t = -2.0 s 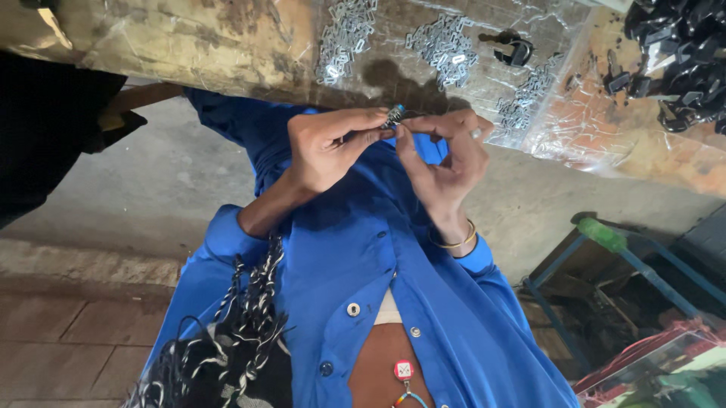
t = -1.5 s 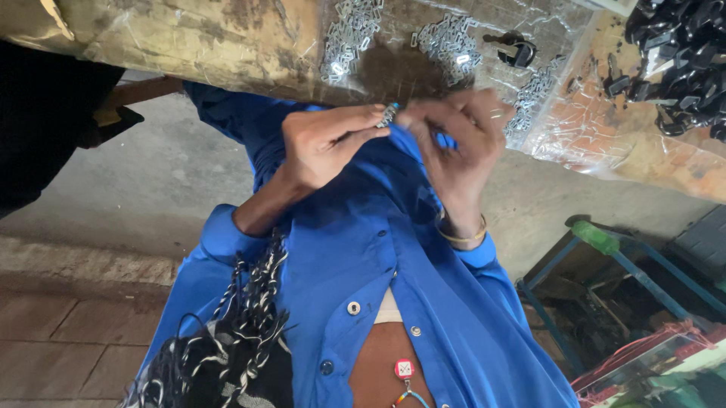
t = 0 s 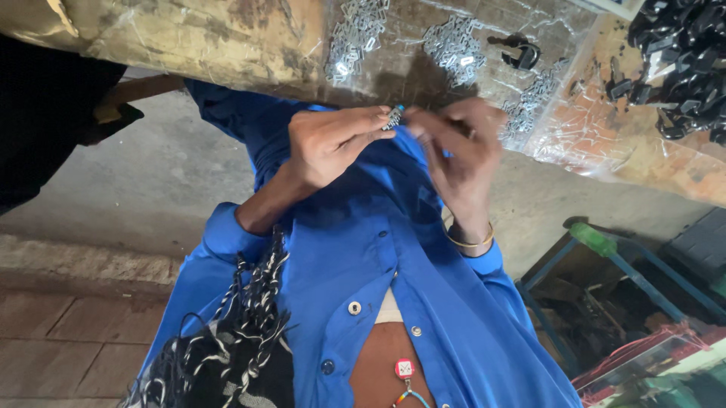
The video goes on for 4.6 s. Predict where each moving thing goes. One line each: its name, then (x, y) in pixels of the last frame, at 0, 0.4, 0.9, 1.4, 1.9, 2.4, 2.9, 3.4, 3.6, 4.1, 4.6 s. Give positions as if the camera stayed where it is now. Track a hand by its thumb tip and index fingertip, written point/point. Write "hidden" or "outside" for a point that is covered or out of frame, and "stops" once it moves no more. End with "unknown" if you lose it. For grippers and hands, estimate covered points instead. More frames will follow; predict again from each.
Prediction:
blue-capped metal lock cylinder: (392, 118) (390, 102) (388, 113) (370, 105) (380, 121) (370, 91) (392, 93) (368, 144) (381, 158) outside hidden
black-headed keys on a ring: (522, 53) (522, 53) (522, 53) (522, 53) (522, 53) (522, 53) (591, 57) (657, 230) (459, 155) hidden hidden
left hand: (381, 130)/(380, 114) (381, 120)/(374, 102) (379, 129)/(371, 110) (355, 120)/(355, 106) (369, 123)/(366, 109) (369, 93)/(362, 52) (368, 102)/(376, 69) (335, 139)/(256, 132) (352, 151)/(271, 141) (354, 301)/(318, 263) (297, 363)/(296, 317)
right hand: (414, 127)/(420, 108) (420, 132)/(436, 115) (418, 136)/(422, 132) (368, 123)/(388, 102) (433, 114)/(447, 106) (552, 76)/(592, 69) (544, 87)/(593, 41) (671, 181)/(704, 156) (453, 163)/(478, 134) (586, 271)/(583, 182) outside

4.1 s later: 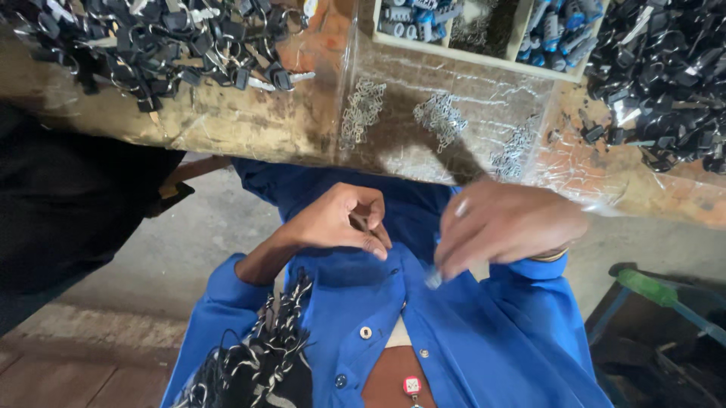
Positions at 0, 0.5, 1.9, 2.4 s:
black-headed keys on a ring: hidden hidden (640, 138) (644, 122)
left hand: (381, 247)/(362, 224) (358, 239)/(357, 222) (648, 20)/outside outside
right hand: (464, 188)/(455, 155) (604, 128)/(651, 74) (663, 124)/(666, 131) (607, 139)/(641, 115)

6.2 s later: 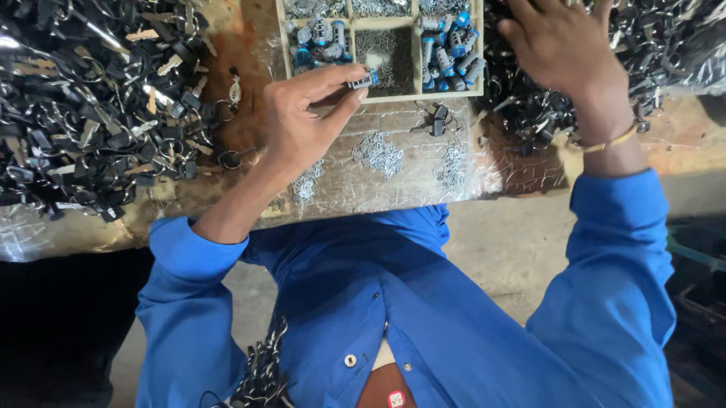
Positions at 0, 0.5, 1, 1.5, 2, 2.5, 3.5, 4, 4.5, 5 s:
blue-capped metal lock cylinder: (363, 80) (367, 84) (379, 59) (389, 44) (393, 67) (390, 74) (395, 77) (394, 76) (402, 72) (395, 77)
left hand: (361, 92)/(360, 68) (367, 94)/(365, 71) (375, 71)/(373, 45) (380, 59)/(382, 38) (388, 78)/(387, 59) (389, 84)/(385, 66) (393, 87)/(389, 73) (394, 85)/(388, 73) stops
right hand: (511, 27)/(515, 5) (410, 87)/(414, 72) (417, 46)/(417, 41) (408, 31)/(415, 29) (409, 61)/(410, 55) (401, 69)/(402, 60) (404, 74)/(402, 70) (401, 69)/(401, 66) (409, 65)/(407, 60) (401, 72)/(398, 62)

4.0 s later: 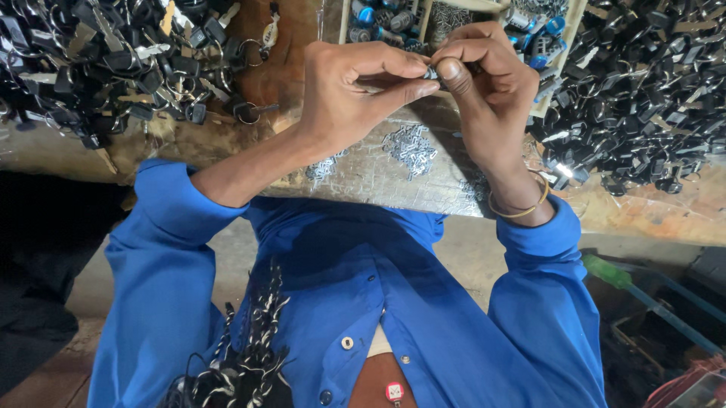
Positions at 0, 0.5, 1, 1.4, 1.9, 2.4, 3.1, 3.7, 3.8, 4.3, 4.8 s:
right hand: (439, 65)/(440, 60) (452, 63)/(450, 56) (439, 70)/(438, 56) (464, 65)/(465, 59) (458, 68)/(458, 61) (468, 56)/(463, 45) (465, 72)/(466, 62) (474, 70)/(468, 54) (468, 77)/(460, 65) (465, 70)/(468, 71) (452, 75)/(451, 69)

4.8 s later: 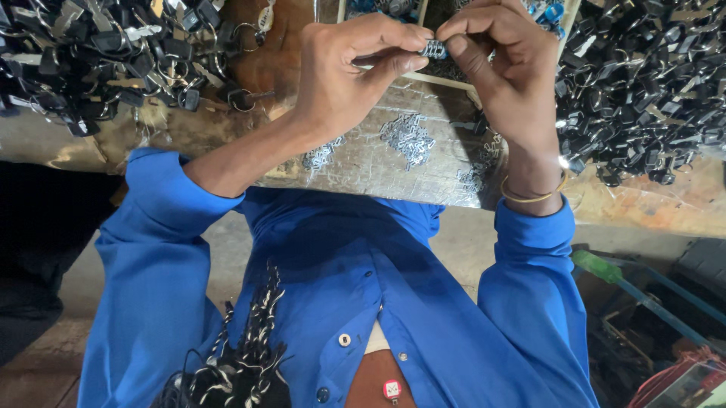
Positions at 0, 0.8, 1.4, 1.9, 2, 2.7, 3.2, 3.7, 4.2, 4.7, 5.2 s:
blue-capped metal lock cylinder: (433, 49) (434, 46) (407, 87) (349, 208) (356, 208) (349, 189) (343, 187) (336, 187) (337, 189) (330, 188) (330, 187)
left hand: (418, 56)/(419, 43) (416, 51)/(419, 40) (386, 98)/(382, 82) (340, 213)/(338, 198) (347, 215)/(345, 200) (338, 198)/(338, 186) (330, 198)/(332, 187) (328, 198)/(325, 186) (331, 200)/(328, 187) (323, 199)/(320, 187) (325, 199)/(320, 186)
right hand: (450, 44)/(448, 37) (484, 41)/(478, 22) (461, 169)/(470, 152) (406, 229)/(402, 224) (397, 228)/(398, 224) (360, 206)/(361, 198) (349, 198)/(354, 195) (361, 200)/(362, 199) (344, 199)/(351, 195) (357, 196)/(363, 178) (350, 201)/(352, 197)

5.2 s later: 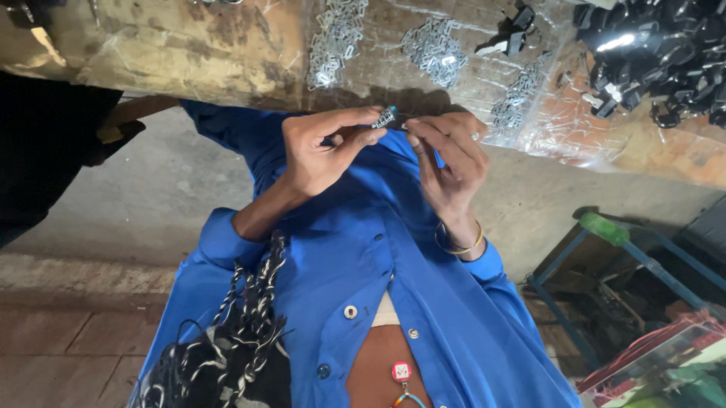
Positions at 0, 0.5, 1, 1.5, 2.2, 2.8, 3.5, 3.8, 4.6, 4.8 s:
blue-capped metal lock cylinder: (383, 118) (385, 116) (374, 113) (335, 107) (324, 110) (360, 106) (311, 106) (318, 108) (286, 109) (307, 111)
left hand: (376, 133)/(372, 116) (365, 131)/(370, 118) (362, 128)/(360, 110) (327, 122)/(320, 106) (315, 123)/(309, 107) (342, 126)/(343, 108) (303, 121)/(295, 104) (305, 125)/(302, 110) (280, 125)/(269, 109) (301, 127)/(291, 108)
right hand: (408, 135)/(414, 129) (389, 138)/(399, 127) (407, 126)/(438, 96) (387, 116)/(414, 77) (357, 128)/(357, 119) (361, 125)/(374, 104) (337, 129)/(340, 122) (324, 124)/(338, 100) (327, 119)/(327, 117) (327, 121)/(331, 117)

